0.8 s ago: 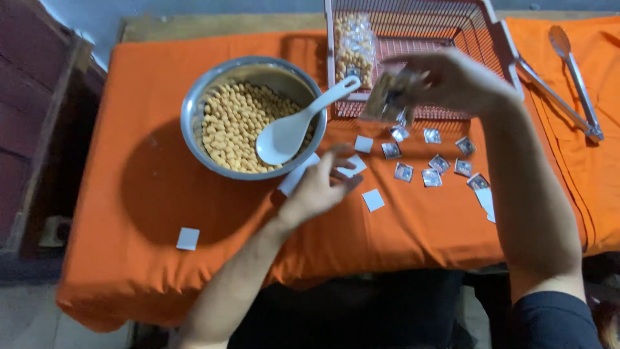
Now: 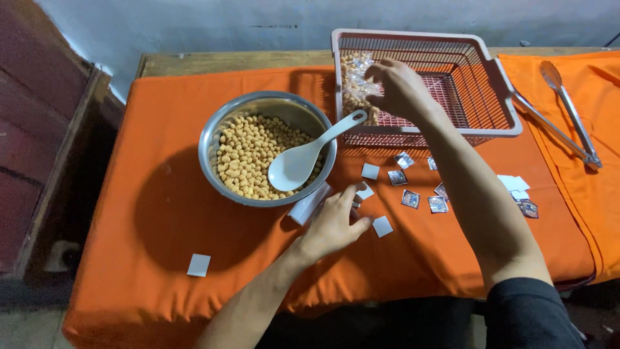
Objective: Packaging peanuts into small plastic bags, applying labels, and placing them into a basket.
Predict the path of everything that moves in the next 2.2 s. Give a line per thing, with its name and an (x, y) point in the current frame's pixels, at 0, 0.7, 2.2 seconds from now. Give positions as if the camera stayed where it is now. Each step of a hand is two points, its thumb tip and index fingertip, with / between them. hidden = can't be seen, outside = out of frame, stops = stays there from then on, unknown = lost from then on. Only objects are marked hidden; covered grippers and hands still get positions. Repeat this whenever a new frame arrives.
left hand: (368, 220)/(364, 190) (395, 248)/(380, 245) (347, 174)/(357, 205)
right hand: (368, 99)/(362, 82) (344, 187)/(339, 186) (351, 216)/(358, 213)

